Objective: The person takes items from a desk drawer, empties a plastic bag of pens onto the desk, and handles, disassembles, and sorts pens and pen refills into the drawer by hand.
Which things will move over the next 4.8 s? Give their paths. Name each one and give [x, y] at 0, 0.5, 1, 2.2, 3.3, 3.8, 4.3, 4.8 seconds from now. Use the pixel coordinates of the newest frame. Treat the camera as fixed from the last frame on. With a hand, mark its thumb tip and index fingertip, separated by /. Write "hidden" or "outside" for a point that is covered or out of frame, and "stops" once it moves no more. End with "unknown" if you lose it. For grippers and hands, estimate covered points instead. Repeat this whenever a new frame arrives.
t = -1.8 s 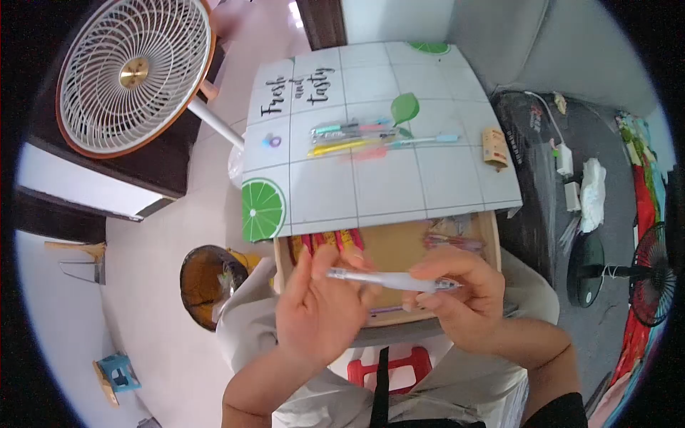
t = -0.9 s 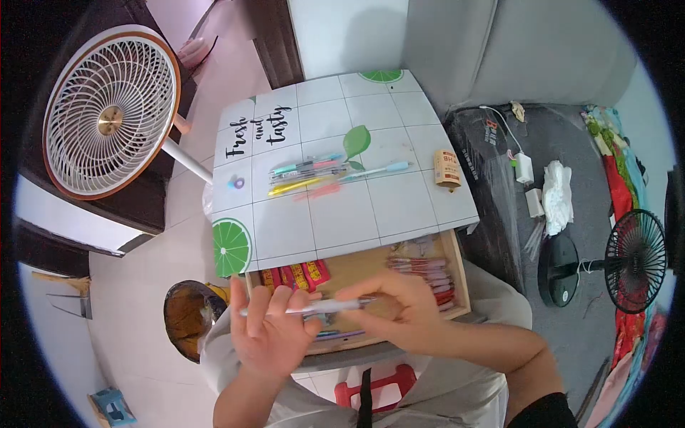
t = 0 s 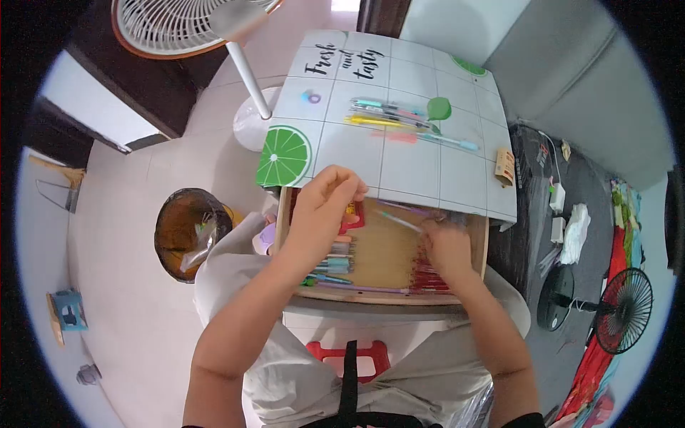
light blue pen: [447, 140] [447, 140] [447, 140] [402, 256] [358, 238] hidden hidden hidden
translucent pink pen barrel: [396, 137] [396, 137] [396, 137] [396, 137] [396, 137] [396, 137] [392, 147] [407, 218]
left hand: [353, 180]/[360, 192] [347, 173]/[350, 176] [357, 184]/[355, 177] [392, 208]/[403, 192] [306, 148]/[317, 142] [305, 149]/[316, 148] [306, 150]/[316, 147] [388, 213]/[395, 196]
right hand: [425, 241]/[425, 236] [427, 221]/[425, 212] [458, 157]/[457, 142] [426, 266]/[395, 261] [379, 256]/[372, 243] [341, 249]/[335, 239] [402, 156]/[405, 151] [409, 228]/[405, 218]

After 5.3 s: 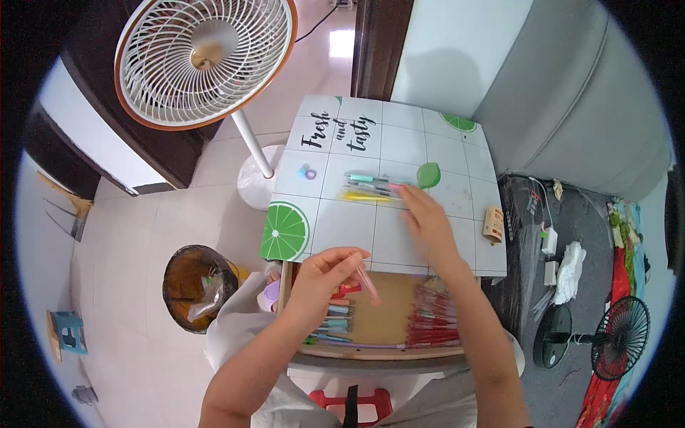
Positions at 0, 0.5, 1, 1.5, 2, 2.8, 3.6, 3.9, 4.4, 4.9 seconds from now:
translucent pink pen barrel: [365, 280] [343, 273] [330, 273] [334, 280] [323, 271] [344, 270] [369, 282] [380, 290] [392, 296] [388, 317]
pink pen grip section: [394, 187] [397, 188] [407, 186] hidden hidden hidden [475, 309] [500, 301] [491, 308] [456, 327]
black pen refill: hidden hidden hidden hidden hidden hidden [431, 304] [445, 289] [431, 297] [405, 318]
purple pen: [388, 274] [388, 274] [388, 274] [388, 274] [388, 274] [394, 290] [393, 297] stops
left hand: [357, 260]/[366, 257] [330, 242]/[346, 242] [326, 242]/[343, 245] [335, 267]/[331, 287] [319, 251]/[337, 272] [343, 262]/[364, 251] [363, 284]/[379, 276] [372, 294]/[386, 282] [375, 300]/[389, 288] [387, 309]/[398, 294]
right hand: [409, 211]/[406, 191] [410, 193]/[407, 186] [410, 193]/[411, 191] [413, 324]/[409, 321] [425, 273]/[423, 258] [420, 300]/[420, 290] [448, 307]/[451, 300] [472, 294]/[474, 288] [460, 299]/[464, 293] [420, 324]/[422, 314]

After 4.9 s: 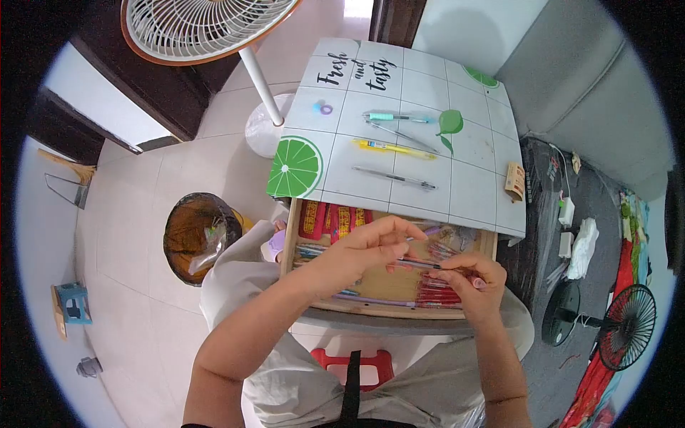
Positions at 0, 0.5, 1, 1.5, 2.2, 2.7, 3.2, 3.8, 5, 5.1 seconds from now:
translucent pink pen barrel: [407, 263] [405, 260] [411, 255] [427, 245] [459, 199] stops
pink pen grip section: [477, 282] [482, 275] [478, 271] [472, 262] [496, 223] hidden hidden [469, 270] hidden hidden
black pen refill: [426, 264] [431, 259] [423, 254] [390, 232] [382, 165] [383, 159] [373, 153] [375, 153] [359, 147] [357, 147]
purple pen: [421, 232] [421, 232] [421, 232] [421, 232] [421, 232] [421, 232] [397, 253] [454, 247] [388, 256] [390, 250]
left hand: [409, 250]/[420, 236] [389, 216]/[423, 233] [391, 218]/[424, 230] [377, 218]/[383, 222] [358, 166]/[367, 166] [354, 151]/[365, 150] [343, 145]/[355, 144] [338, 145]/[351, 146] [324, 142]/[335, 143] [325, 143]/[335, 143]
right hand: [440, 274]/[444, 263] [445, 274]/[448, 255] [444, 266]/[448, 250] [440, 259]/[443, 246] [478, 215]/[481, 205] [421, 245]/[420, 235] [408, 258]/[405, 243] [436, 266]/[433, 253] [402, 269]/[397, 259] [405, 264]/[401, 254]

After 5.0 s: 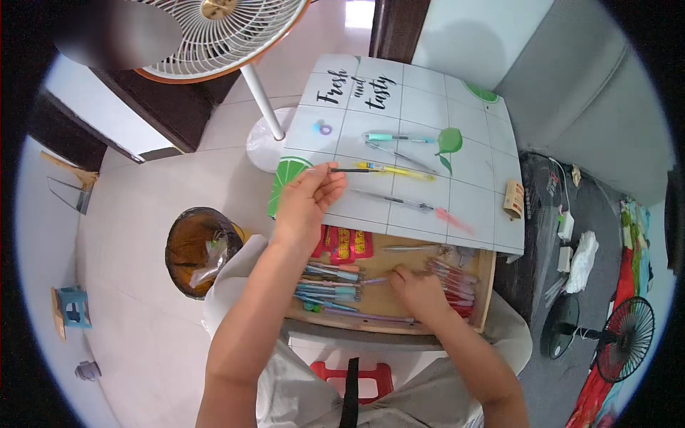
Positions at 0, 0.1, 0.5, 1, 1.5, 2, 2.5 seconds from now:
black pen refill: [358, 170] [356, 170] [351, 173] [350, 174] [338, 172] [312, 202] [250, 255]
purple pen: [385, 279] [387, 273] [388, 273] [397, 255] [384, 259] [320, 275] hidden
left hand: [323, 166]/[334, 166] [324, 167]/[334, 166] [321, 171]/[330, 169] [318, 174]/[326, 171] [304, 170]/[315, 170] [282, 167]/[297, 182] [213, 201]/[239, 219]
right hand: [400, 288]/[396, 278] [403, 283]/[399, 273] [398, 279]/[396, 270] [413, 264]/[414, 252] [401, 272]/[400, 262] [354, 284]/[355, 265] [349, 287]/[350, 266]

